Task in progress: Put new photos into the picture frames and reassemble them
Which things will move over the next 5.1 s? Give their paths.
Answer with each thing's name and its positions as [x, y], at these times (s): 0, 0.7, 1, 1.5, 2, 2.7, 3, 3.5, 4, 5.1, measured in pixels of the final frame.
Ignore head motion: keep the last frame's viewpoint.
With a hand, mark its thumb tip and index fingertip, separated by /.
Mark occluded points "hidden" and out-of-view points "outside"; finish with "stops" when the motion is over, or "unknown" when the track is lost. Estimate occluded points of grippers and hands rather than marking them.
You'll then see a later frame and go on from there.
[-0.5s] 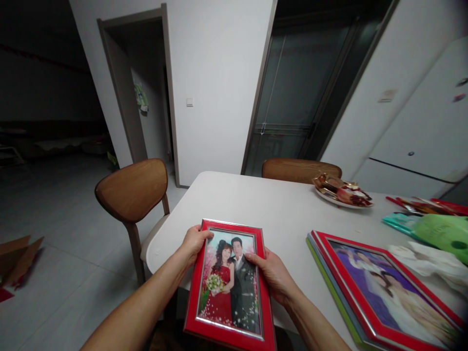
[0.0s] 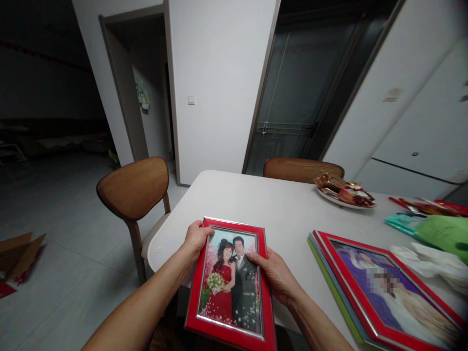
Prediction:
small red frame with couple photo: [232, 279] [232, 280] [232, 279] [233, 277] [232, 275] [232, 272] [232, 273] [235, 274] [228, 250] [234, 262]
left hand: [213, 233]/[212, 227] [214, 234]/[215, 227] [215, 233]/[213, 225] [221, 239]/[214, 229] [223, 248]/[211, 229] [228, 256]/[205, 216] [228, 259]/[207, 218] [226, 290]/[219, 245] [218, 292]/[226, 258] [219, 286]/[222, 274]
right hand: [248, 251]/[245, 244] [249, 250]/[245, 244] [249, 250]/[245, 243] [249, 248]/[247, 242] [247, 248]/[246, 240] [246, 249]/[244, 240] [245, 248]/[244, 241] [253, 241]/[253, 243] [253, 228]/[243, 229] [255, 257]/[257, 243]

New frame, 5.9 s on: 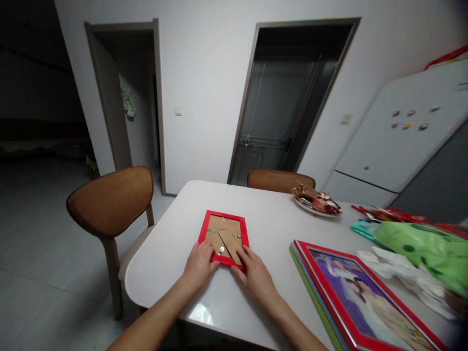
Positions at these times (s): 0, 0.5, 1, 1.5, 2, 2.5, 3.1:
small red frame with couple photo: [224, 238] [228, 226] [228, 226] [227, 227] [206, 275] [189, 253] [300, 268]
stack of large frames with red one on top: [355, 296] [355, 296] [329, 294] [298, 285] [296, 278] [314, 294] [314, 294]
left hand: [218, 262]/[218, 256] [225, 250]/[227, 239] [306, 298]/[283, 274] [231, 251]/[225, 231] [179, 324]/[189, 304] [161, 286]/[161, 267] [252, 277]/[242, 258]
right hand: [236, 265]/[238, 250] [314, 277]/[309, 257] [377, 328]/[366, 313] [350, 312]/[350, 298] [301, 332]/[295, 294] [201, 324]/[193, 310] [331, 274]/[310, 267]

